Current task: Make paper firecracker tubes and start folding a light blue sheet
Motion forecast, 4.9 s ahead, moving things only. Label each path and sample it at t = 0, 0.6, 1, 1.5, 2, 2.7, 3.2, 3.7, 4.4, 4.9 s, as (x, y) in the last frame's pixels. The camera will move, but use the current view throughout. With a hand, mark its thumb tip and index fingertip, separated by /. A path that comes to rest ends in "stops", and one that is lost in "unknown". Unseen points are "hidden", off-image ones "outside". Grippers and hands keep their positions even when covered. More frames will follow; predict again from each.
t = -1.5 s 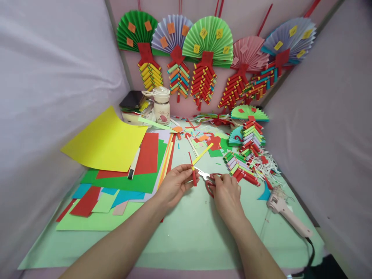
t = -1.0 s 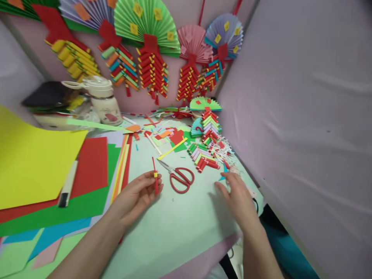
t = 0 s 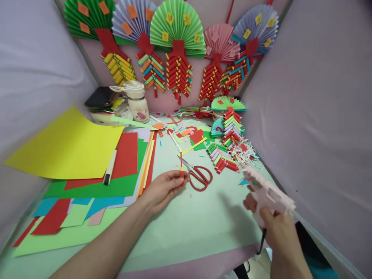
pink hot glue gun: (267, 197) (218, 202) (215, 203) (213, 203) (210, 213) (209, 212) (209, 210) (266, 185) (266, 194) (266, 194)
red paper tassel with yellow band: (182, 171) (186, 177) (187, 178) (186, 179) (185, 181) (186, 181) (186, 180) (184, 173) (185, 173) (184, 178)
left hand: (185, 180)/(187, 174) (191, 185)/(191, 181) (191, 188)/(191, 184) (192, 188)/(190, 184) (191, 190)/(191, 185) (191, 189)/(192, 186) (191, 187)/(190, 182) (190, 181)/(190, 179) (190, 179)/(187, 178) (188, 183)/(191, 180)
right hand: (256, 202)/(249, 205) (214, 212)/(207, 205) (211, 212)/(206, 211) (209, 213)/(204, 211) (206, 219)/(202, 216) (206, 217)/(203, 216) (206, 215)/(204, 216) (254, 192)/(256, 192) (210, 180)/(215, 176) (191, 176)/(195, 171)

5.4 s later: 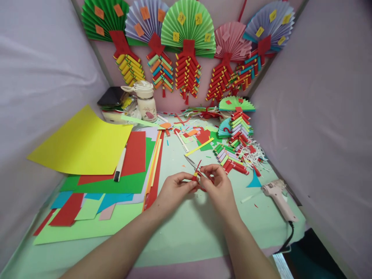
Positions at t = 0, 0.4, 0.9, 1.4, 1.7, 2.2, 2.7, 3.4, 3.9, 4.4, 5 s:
red paper tassel with yellow band: (196, 175) (198, 178) (197, 176) (199, 178) (194, 174) (195, 174) (196, 175) (197, 182) (195, 184) (195, 184) (196, 181)
left hand: (201, 182)/(199, 180) (202, 186)/(203, 185) (201, 186)/(201, 184) (203, 186)/(203, 186) (199, 182)/(200, 182) (197, 182)/(200, 182) (199, 182)/(198, 183) (195, 185)/(198, 185) (192, 186)/(193, 189) (191, 187)/(193, 189) (193, 180)/(192, 185)
right hand: (203, 177)/(206, 172) (201, 180)/(206, 173) (205, 180)/(210, 172) (202, 182)/(207, 173) (211, 178)/(214, 172) (224, 173)/(222, 176) (213, 171)/(211, 174) (203, 183)/(203, 173) (199, 187)/(200, 176) (201, 187)/(201, 176) (210, 175)/(208, 170)

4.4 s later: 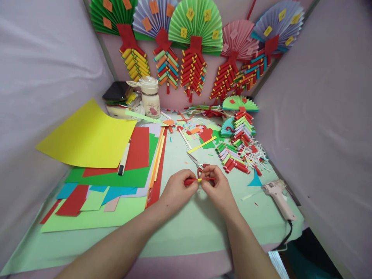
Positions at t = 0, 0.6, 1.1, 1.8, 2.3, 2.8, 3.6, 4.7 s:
red paper tassel with yellow band: (198, 180) (199, 177) (198, 176) (196, 176) (195, 170) (199, 172) (201, 176) (202, 177)
left hand: (194, 183)/(196, 185) (197, 176)/(195, 181) (196, 176)/(194, 181) (193, 175)/(193, 180) (192, 170)/(192, 175) (196, 174)/(195, 177) (200, 177)/(200, 177) (198, 178)/(202, 179)
right hand: (204, 183)/(204, 172) (213, 172)/(211, 167) (210, 181)/(207, 168) (205, 183)/(199, 176) (211, 182)/(209, 178) (204, 174)/(203, 171) (205, 174)/(205, 173) (206, 180)/(208, 179)

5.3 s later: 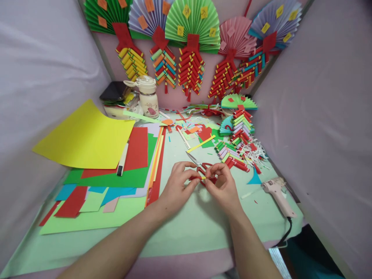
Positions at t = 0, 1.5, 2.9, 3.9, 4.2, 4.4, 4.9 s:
red-handled scissors: (200, 167) (199, 172) (176, 157) stops
red paper tassel with yellow band: (202, 177) (181, 158) (169, 152) (165, 149) (176, 152) (176, 150) (176, 148)
left hand: (197, 179)/(201, 180) (182, 161)/(180, 162) (172, 155)/(170, 155) (168, 153)/(166, 152) (176, 157)/(174, 155) (179, 154)/(176, 154) (177, 151)/(174, 151)
right hand: (206, 179)/(212, 172) (206, 180)/(204, 175) (183, 143)/(178, 137) (181, 141)/(178, 141) (218, 165)/(216, 162) (243, 166)/(240, 161) (240, 163)/(239, 159)

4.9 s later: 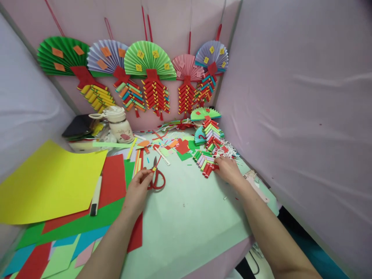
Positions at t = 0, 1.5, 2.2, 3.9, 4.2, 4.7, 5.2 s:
pink hot glue gun: (255, 184) (255, 184) hidden (266, 174) (232, 189) (221, 198) (209, 200)
red paper tassel with yellow band: (153, 170) (149, 171) (149, 170) (180, 189) (181, 191) (181, 193) (174, 186)
multicolored paper firecracker bundle with red backing: (206, 163) (195, 181) (198, 166) (195, 187) stops
left hand: (154, 172)/(152, 173) (149, 174)/(149, 175) (149, 173)/(148, 174) (178, 191)/(176, 190) (179, 192)/(177, 192) (179, 195)/(178, 195) (172, 188)/(170, 189)
right hand: (217, 168)/(216, 164) (198, 187)/(184, 171) (200, 157)/(201, 154) (263, 180)/(258, 176) (232, 192)/(225, 191) (220, 199)/(214, 204) (209, 201)/(207, 211)

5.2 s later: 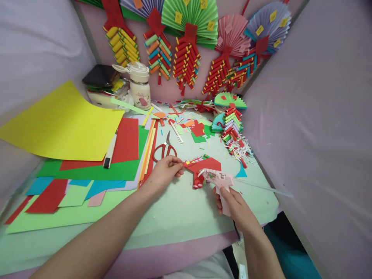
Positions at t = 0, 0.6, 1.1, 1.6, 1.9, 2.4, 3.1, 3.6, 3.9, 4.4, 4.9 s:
pink hot glue gun: (221, 184) (218, 184) (218, 184) (220, 182) (221, 179) (238, 178) (254, 178) (256, 181) stops
red paper tassel with yellow band: (187, 163) (186, 164) (187, 163) (187, 164) (187, 164) (190, 169) (190, 172) stops
left hand: (185, 164)/(182, 164) (185, 165)/(182, 165) (185, 165)/(182, 165) (183, 167)/(183, 166) (182, 167)/(182, 166) (185, 170)/(185, 169) (187, 173)/(186, 172) (186, 178)/(187, 172) (185, 175)/(188, 174) stops

